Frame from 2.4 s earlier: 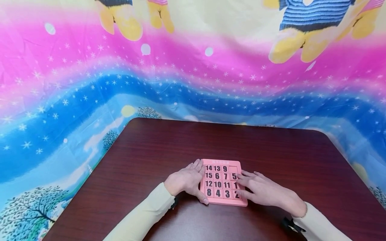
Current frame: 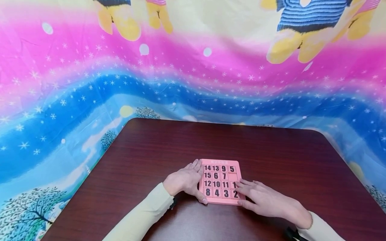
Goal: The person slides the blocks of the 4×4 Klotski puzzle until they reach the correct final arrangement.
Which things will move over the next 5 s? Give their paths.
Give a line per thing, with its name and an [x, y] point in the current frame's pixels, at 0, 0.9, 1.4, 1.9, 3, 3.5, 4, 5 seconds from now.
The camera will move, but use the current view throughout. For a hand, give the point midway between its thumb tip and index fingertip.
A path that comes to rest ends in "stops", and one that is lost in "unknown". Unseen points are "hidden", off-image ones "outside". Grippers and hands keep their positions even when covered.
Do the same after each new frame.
pink number 1 tile: [235, 185] [234, 182] [233, 177] stops
pink number 2 tile: [236, 194] [236, 194] [236, 194] [236, 194] [235, 190] [235, 185] stops
pink number 3 tile: [226, 193] [226, 193] [226, 193] [226, 193] [226, 193] [226, 193] [226, 193] [234, 193]
right hand: [238, 196] [238, 193] [237, 188] [241, 201] [240, 205] [238, 198] [232, 205] [237, 206]

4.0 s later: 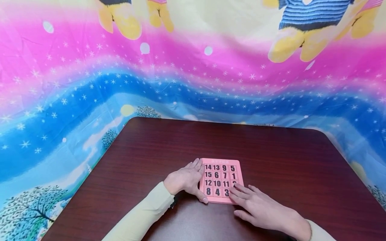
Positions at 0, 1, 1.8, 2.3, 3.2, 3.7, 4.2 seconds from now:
pink number 3 tile: [227, 193] [235, 193] hidden hidden hidden hidden hidden
pink number 4 tile: [218, 192] [218, 192] [218, 192] [218, 192] [226, 192] [227, 193] hidden
right hand: [233, 204] [238, 206] [229, 204] [221, 206] [229, 206] [231, 206] [221, 205]

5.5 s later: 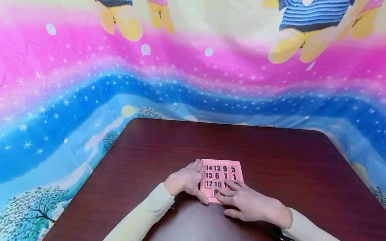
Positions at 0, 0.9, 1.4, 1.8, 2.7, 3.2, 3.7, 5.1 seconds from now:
pink number 12 tile: [209, 183] [208, 184] [208, 184] [209, 187] [209, 193] stops
pink number 15 tile: [209, 175] [209, 175] [209, 175] [209, 175] [209, 175] [208, 176] [208, 179] [209, 184]
right hand: [222, 206] [216, 196] [215, 196] [215, 200] [215, 189] [215, 186] [214, 191] [212, 179]

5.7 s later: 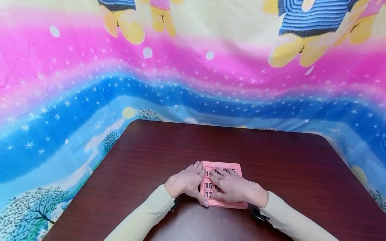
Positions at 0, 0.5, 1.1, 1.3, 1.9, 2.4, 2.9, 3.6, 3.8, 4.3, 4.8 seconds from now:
pink number 9 tile: [225, 171] [225, 171] hidden hidden hidden hidden [225, 170] [217, 170] stops
right hand: [212, 186] [212, 191] [220, 181] [219, 181] [211, 180] [221, 179] [227, 181] [219, 181] [219, 181] [232, 180] [237, 183]

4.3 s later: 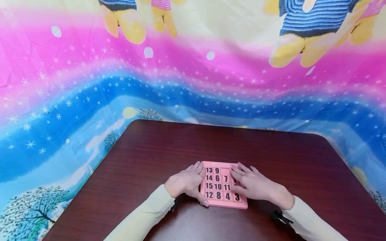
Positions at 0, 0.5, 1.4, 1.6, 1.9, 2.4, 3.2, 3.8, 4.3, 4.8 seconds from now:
pink number 5 tile: hidden [233, 172] [225, 171] stops
pink number 1 tile: hidden [234, 180] [234, 179] [234, 179] [234, 179] [234, 179] [233, 172] stops
right hand: [233, 180] [237, 183] [228, 182] [231, 183] [237, 188] [237, 190] [235, 182] [237, 197] [237, 197] unknown

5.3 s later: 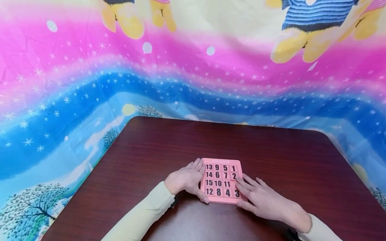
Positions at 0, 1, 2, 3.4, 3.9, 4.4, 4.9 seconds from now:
pink number 3 tile: [237, 193] [237, 191] [236, 184] [236, 184] hidden hidden hidden
right hand: [237, 194] [239, 204] [228, 207] [229, 200] [219, 201] [220, 204] [223, 204]

